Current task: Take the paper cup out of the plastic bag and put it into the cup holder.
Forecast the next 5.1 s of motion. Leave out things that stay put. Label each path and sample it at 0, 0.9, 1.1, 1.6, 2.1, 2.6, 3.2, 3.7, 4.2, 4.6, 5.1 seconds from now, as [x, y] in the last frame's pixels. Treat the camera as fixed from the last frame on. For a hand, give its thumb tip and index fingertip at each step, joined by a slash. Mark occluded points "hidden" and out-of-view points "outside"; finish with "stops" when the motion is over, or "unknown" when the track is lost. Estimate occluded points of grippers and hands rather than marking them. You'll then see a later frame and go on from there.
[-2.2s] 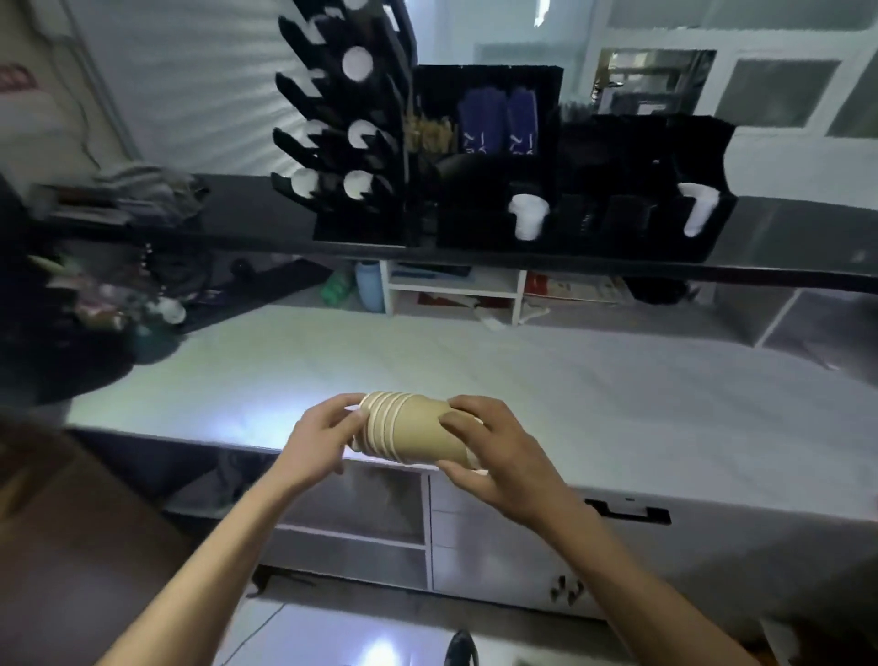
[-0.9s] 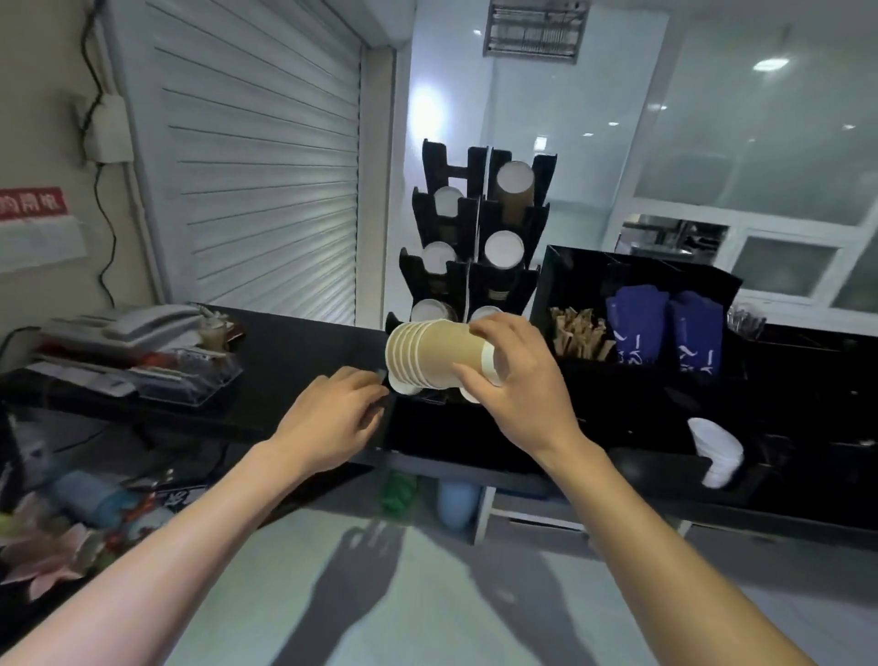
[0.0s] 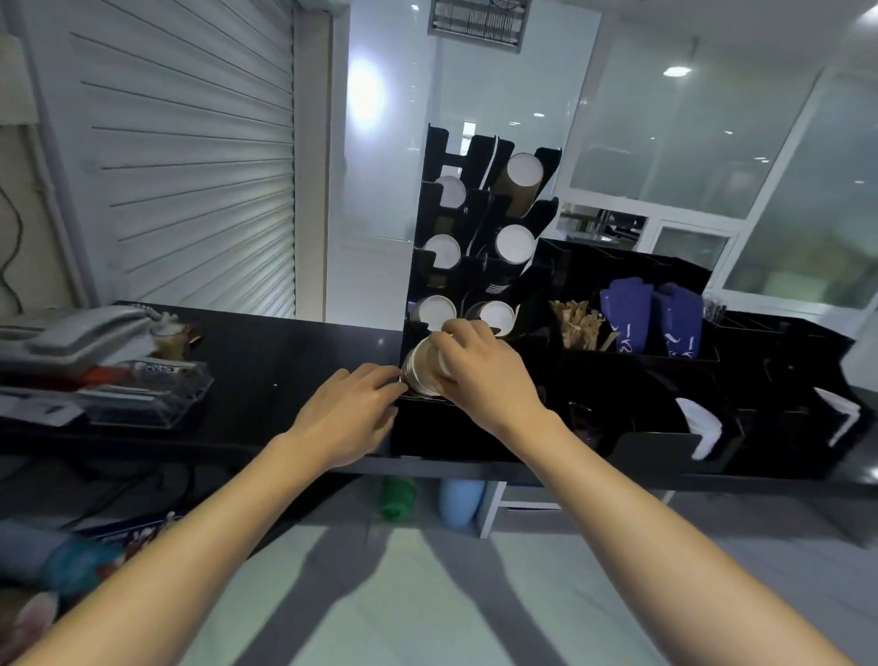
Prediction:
left hand: [388, 414]/[399, 388] [399, 397]/[409, 381] [398, 397]/[408, 379] [421, 439]/[413, 413] [706, 650]/[691, 615] outside outside unknown
right hand: [438, 377]/[441, 344] [427, 398]/[426, 361] [428, 399]/[426, 356] [478, 453]/[475, 405] outside/[757, 631] outside outside unknown

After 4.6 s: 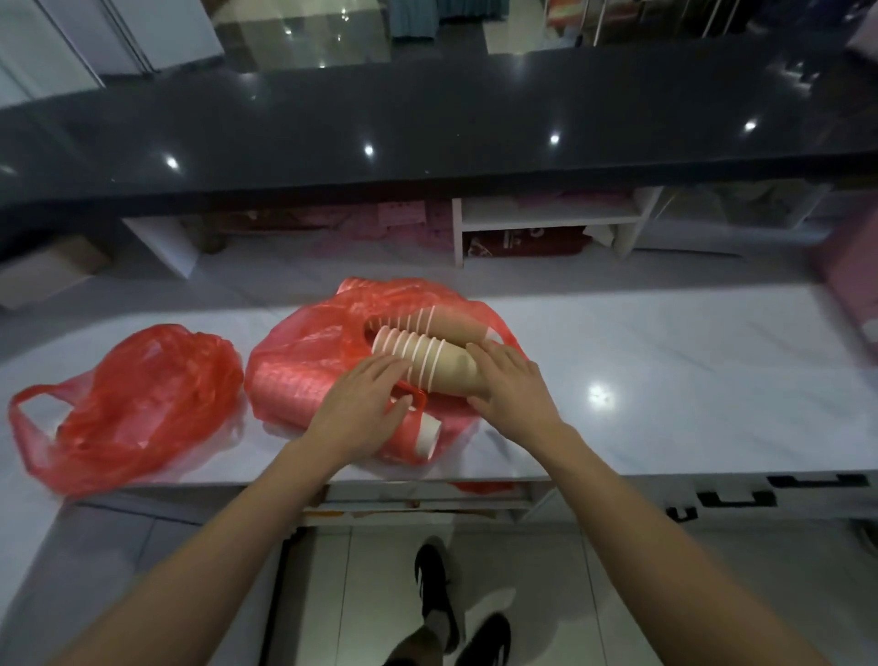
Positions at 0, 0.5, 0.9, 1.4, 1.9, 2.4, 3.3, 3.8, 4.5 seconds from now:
stack of brown paper cups: [432, 363] [433, 359] [469, 365] [430, 386] outside hidden hidden hidden hidden
left hand: [408, 396]/[409, 358] [392, 380]/[395, 352] [423, 375]/[416, 336] [411, 404]/[383, 364] outside unknown
right hand: [474, 399]/[472, 349] [467, 402]/[462, 349] [504, 409]/[505, 353] [485, 425]/[474, 364] outside unknown

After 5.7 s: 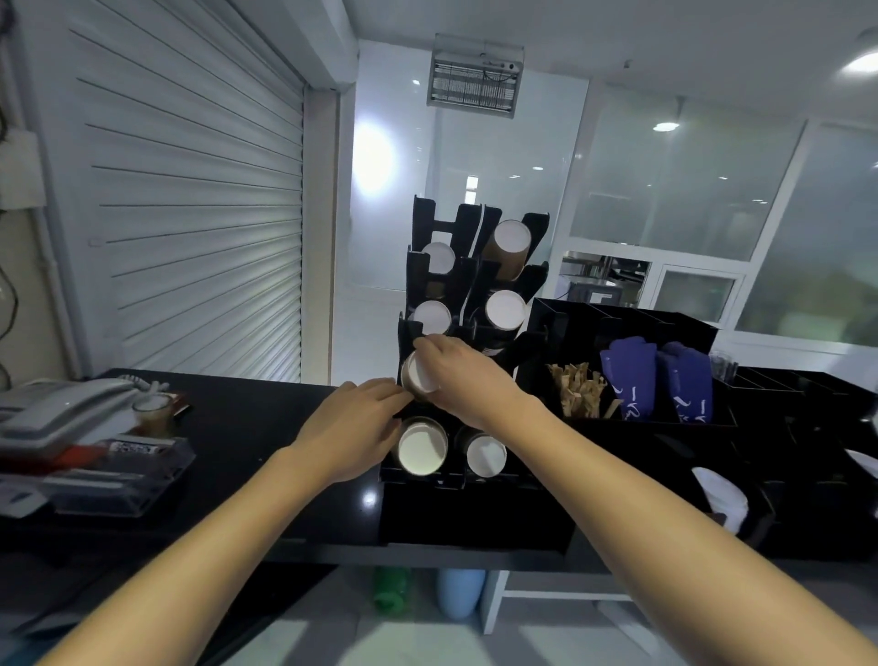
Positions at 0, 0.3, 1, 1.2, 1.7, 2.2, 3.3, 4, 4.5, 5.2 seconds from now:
stack of brown paper cups: [423, 371] [418, 375] [440, 377] [440, 377] hidden hidden hidden hidden hidden hidden
left hand: [399, 419]/[413, 402] [401, 422]/[412, 400] [521, 523]/[522, 495] [646, 623]/[641, 579] outside outside unknown
right hand: [434, 387]/[428, 365] [427, 397]/[423, 357] [569, 544]/[566, 490] outside/[709, 642] outside unknown

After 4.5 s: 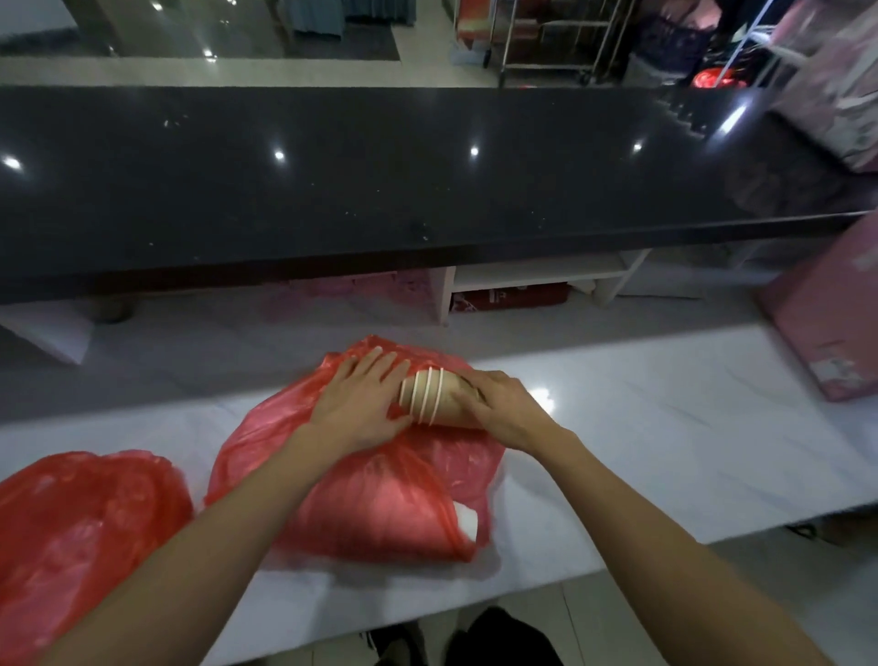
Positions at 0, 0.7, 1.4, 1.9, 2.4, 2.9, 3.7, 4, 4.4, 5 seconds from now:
stack of brown paper cups: [442, 397] [460, 409] [472, 424] [503, 417] [510, 419] [519, 420] [526, 422] [539, 419] [565, 419] [612, 398]
short stack of brown paper cups: hidden hidden hidden hidden hidden hidden hidden [462, 423] [496, 427] [508, 426]
red plastic bag of cups: [359, 460] [372, 466] [413, 486] [416, 485] [422, 488] [418, 490] [422, 490] [418, 486] [435, 480] [455, 475]
left hand: [413, 415]/[407, 354] [400, 437]/[405, 374] [448, 457]/[437, 387] [454, 457]/[444, 380] [469, 451]/[457, 378] [460, 460]/[451, 389] [466, 449]/[456, 395] [459, 454]/[455, 396] [498, 442]/[484, 390] [605, 407]/[593, 363]
right hand: [459, 388]/[455, 374] [501, 406]/[486, 382] [506, 455]/[485, 394] [545, 441]/[521, 395] [537, 445]/[512, 379] [492, 453]/[468, 404] [501, 463]/[480, 415] [514, 458]/[494, 409] [552, 460]/[535, 383] [617, 434]/[612, 380]

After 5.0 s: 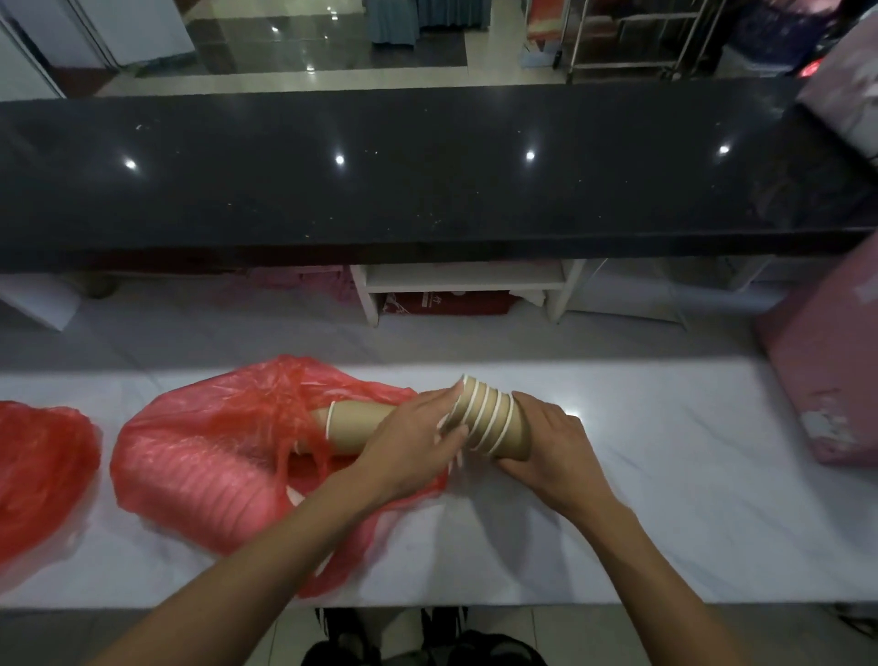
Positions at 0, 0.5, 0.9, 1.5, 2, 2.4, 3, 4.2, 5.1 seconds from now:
stack of brown paper cups: [494, 419] [426, 374] [22, 621] hidden hidden hidden hidden hidden hidden
left hand: [464, 427]/[468, 378] [396, 390]/[393, 332] outside unknown
right hand: [494, 459]/[508, 401] [424, 422]/[448, 349] outside/[70, 532] unknown

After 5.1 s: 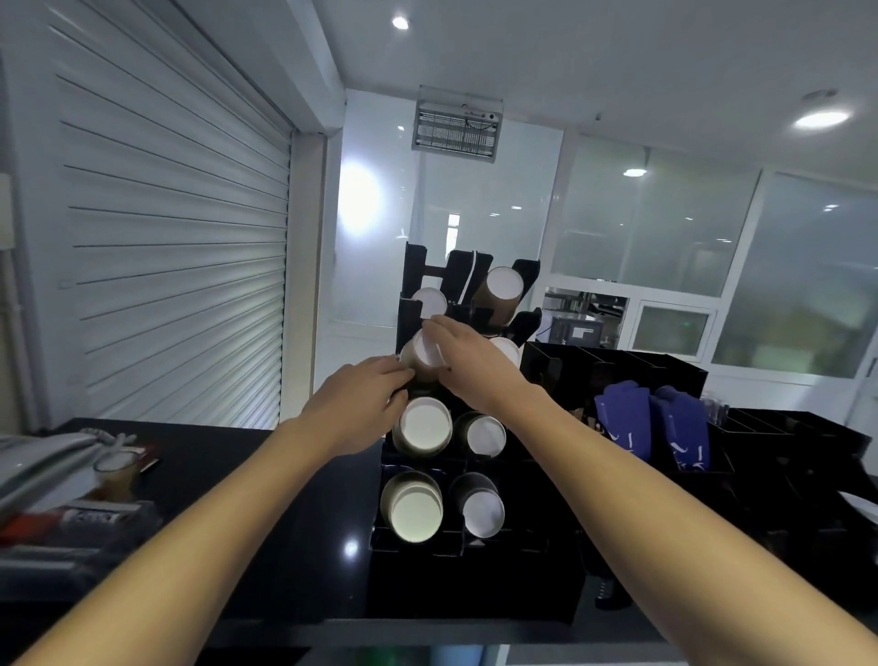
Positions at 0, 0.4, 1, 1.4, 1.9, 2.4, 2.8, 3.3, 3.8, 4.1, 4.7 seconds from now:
left hand: [403, 385]/[413, 369] [405, 389]/[411, 378] [511, 459]/[509, 433] outside unknown
right hand: [448, 366]/[429, 334] [438, 369]/[428, 353] [595, 493]/[567, 442] outside unknown

